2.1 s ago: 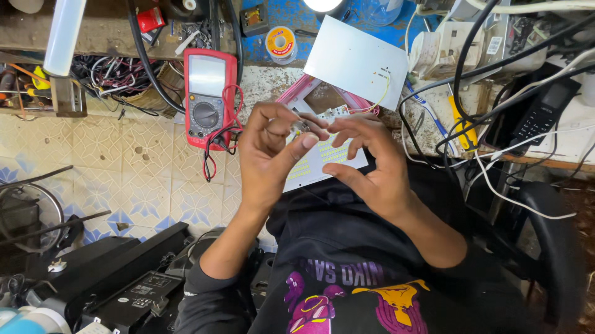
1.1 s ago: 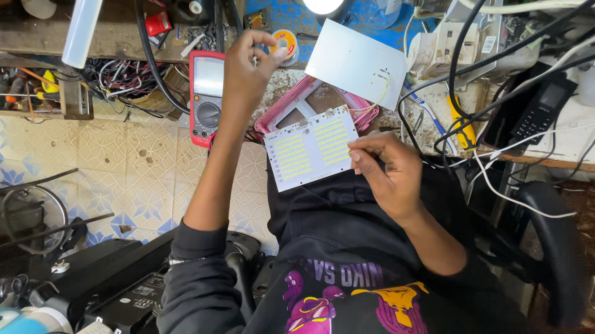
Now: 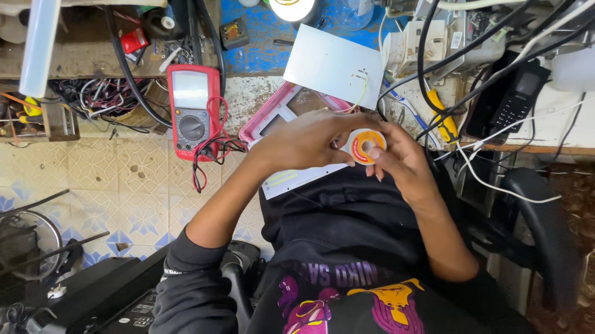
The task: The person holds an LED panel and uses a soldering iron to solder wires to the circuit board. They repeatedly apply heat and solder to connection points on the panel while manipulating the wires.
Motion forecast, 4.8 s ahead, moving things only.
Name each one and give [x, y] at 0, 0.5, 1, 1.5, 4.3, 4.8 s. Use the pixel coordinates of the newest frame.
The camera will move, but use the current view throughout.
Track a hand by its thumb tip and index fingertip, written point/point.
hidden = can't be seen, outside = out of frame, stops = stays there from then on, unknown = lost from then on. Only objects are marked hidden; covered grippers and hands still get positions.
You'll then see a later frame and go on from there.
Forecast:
orange-labelled solder spool: [366, 147] [377, 137] [372, 136] stops
soldering iron: hidden hidden hidden hidden [533, 224] [465, 190]
small round metal component: hidden [328, 192] [330, 211] [334, 211] [346, 178] [346, 174]
left hand: [356, 161]/[387, 125] [352, 206]/[363, 183] [330, 201]/[339, 189] [334, 201]/[340, 170] [358, 172]/[358, 176] [359, 166]/[359, 171]
right hand: [375, 152]/[368, 129] [384, 139]/[394, 147] [387, 182]/[381, 186] [348, 217]/[344, 211] [580, 269]/[568, 242] [474, 201]/[485, 193]

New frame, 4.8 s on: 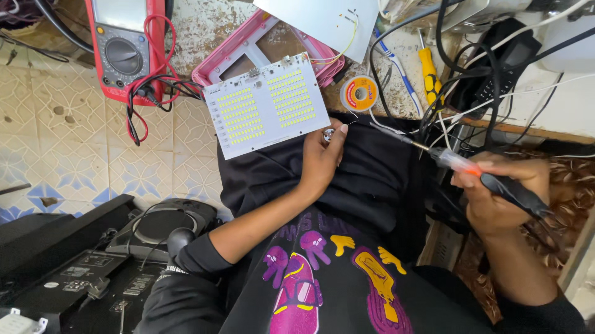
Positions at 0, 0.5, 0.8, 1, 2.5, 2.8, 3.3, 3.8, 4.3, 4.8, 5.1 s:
soldering iron: [456, 162] [436, 142] [433, 142] [432, 143] [413, 166] [409, 166] [416, 167] [420, 161] [415, 160] [416, 162] [422, 163]
right hand: [465, 174]/[475, 167] [453, 143]/[474, 148] [448, 143]/[469, 148] [447, 144]/[467, 147] [412, 176]/[425, 174] [409, 180]/[425, 174] [416, 179]/[429, 173] [425, 166]/[436, 165] [417, 169]/[437, 163] [416, 171]/[427, 166] [423, 170]/[434, 167]

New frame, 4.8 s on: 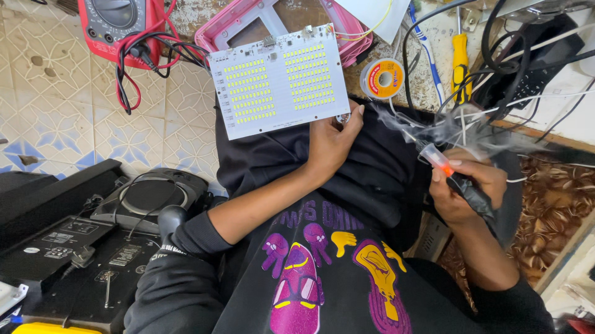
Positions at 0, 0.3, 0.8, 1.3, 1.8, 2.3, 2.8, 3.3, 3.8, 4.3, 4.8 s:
white LED circuit board: [279, 82] [279, 82] [279, 82] [279, 82] [279, 82] [279, 82] [279, 82] [279, 82] [279, 82] [279, 82] [282, 102]
soldering iron: [436, 159] [443, 161] [515, 169] [509, 169] [507, 167] [504, 165] [517, 163] [450, 158] [417, 157] outside hidden
small round metal component: [343, 118] [343, 119] [340, 162] [335, 172] [336, 171] [335, 171] [294, 136] hidden hidden hidden hidden
short thin wire piece: hidden hidden [376, 149] [374, 158] [374, 158] [373, 159] [339, 119] hidden hidden hidden hidden
left hand: [361, 108]/[358, 118] [361, 110]/[358, 121] [366, 154]/[359, 160] [361, 167]/[355, 167] [361, 166]/[357, 165] [360, 166]/[356, 165] [318, 128]/[318, 127] [292, 46]/[291, 47] [288, 133]/[289, 129] [341, 211]/[341, 202] [317, 190]/[319, 184]
right hand: [435, 168]/[447, 164] [444, 169]/[455, 166] [545, 172]/[536, 176] [532, 166]/[532, 167] [529, 164]/[525, 163] [525, 161]/[523, 161] [547, 170]/[537, 156] [459, 150]/[454, 161] [415, 193]/[431, 174] [550, 299]/outside outside

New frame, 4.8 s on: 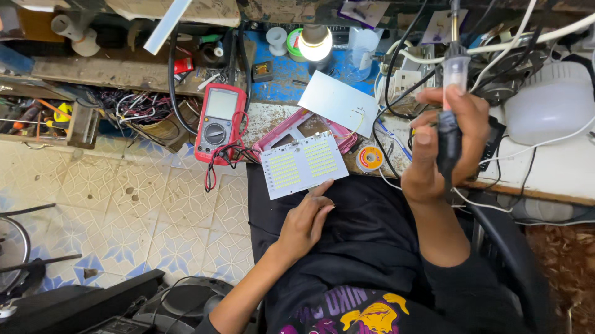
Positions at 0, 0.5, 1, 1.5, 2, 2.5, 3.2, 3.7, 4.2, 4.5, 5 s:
white LED circuit board: [303, 165] [304, 167] [301, 158] [310, 145] [304, 148] [305, 167] [302, 163] [299, 162] [305, 181] stops
soldering iron: [454, 79] [444, 191] [415, 172] [370, 144] [340, 144] [341, 183] [362, 191] [339, 158] [342, 203] [338, 214] [346, 207]
short thin wire piece: hidden [325, 192] [312, 182] hidden hidden hidden hidden hidden hidden hidden hidden
left hand: [328, 209]/[330, 206] [316, 196]/[317, 194] [303, 185]/[302, 184] [291, 144]/[292, 144] [264, 152]/[267, 153] [259, 174]/[262, 175] [266, 184]/[266, 186] [260, 184]/[262, 184] [255, 191]/[257, 192] [260, 187]/[262, 188] [283, 185]/[283, 185]
right hand: [428, 133]/[454, 93] [463, 197]/[428, 211] [412, 167]/[422, 183] [365, 163]/[368, 152] [331, 154]/[330, 149] [332, 191]/[332, 194] [350, 214]/[357, 203] [331, 173]/[324, 170] [332, 213]/[328, 215] [330, 224]/[325, 223] [343, 222]/[334, 219]

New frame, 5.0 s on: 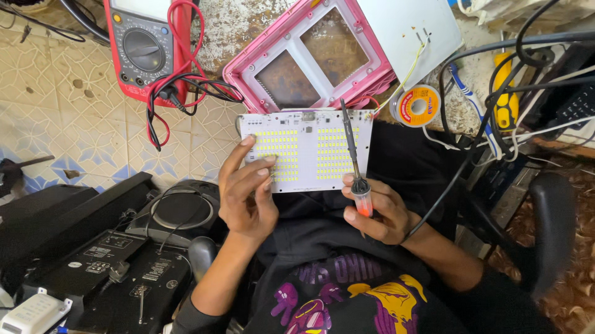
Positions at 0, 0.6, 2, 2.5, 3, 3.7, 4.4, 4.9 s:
white LED circuit board: [306, 150] [297, 121] [342, 115] [346, 107] [345, 102] [333, 107] [333, 114] [330, 112]
soldering iron: [363, 198] [340, 192] [387, 201] [389, 193] [422, 172] [394, 128] [428, 104] [420, 124]
left hand: [268, 179]/[268, 172] [239, 133]/[239, 125] [306, 112]/[303, 106] [343, 124]/[342, 114] [361, 142]/[364, 131] [356, 155]/[360, 141] [357, 162]/[359, 150] [361, 155]/[357, 146]
right hand: [355, 220]/[342, 215] [332, 205]/[323, 209] [371, 221]/[368, 223] [371, 214]/[369, 214] [387, 184]/[377, 186] [383, 166]/[364, 153] [387, 137]/[397, 119] [376, 155]/[388, 141]

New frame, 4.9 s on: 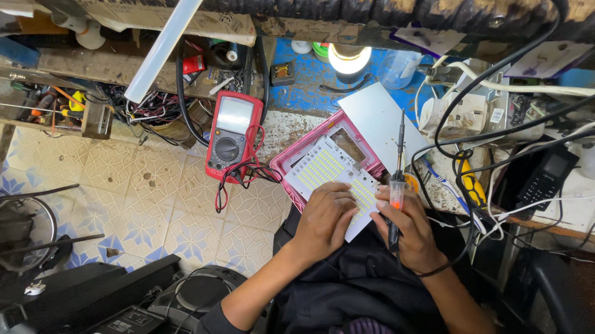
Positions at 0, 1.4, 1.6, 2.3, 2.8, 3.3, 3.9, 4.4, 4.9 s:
soldering iron: [397, 190] [398, 204] [400, 208] [399, 210] [401, 213] [460, 249] [444, 274] [436, 270] [442, 274]
left hand: [359, 209]/[356, 203] [374, 195]/[366, 193] stops
right hand: [372, 214]/[376, 200] [376, 221]/[378, 216] [377, 226]/[378, 219] [383, 225]/[385, 221] [383, 229]/[387, 224] [450, 268]/[474, 261] [443, 288]/[453, 282] [433, 280]/[444, 279] [440, 285]/[450, 281]

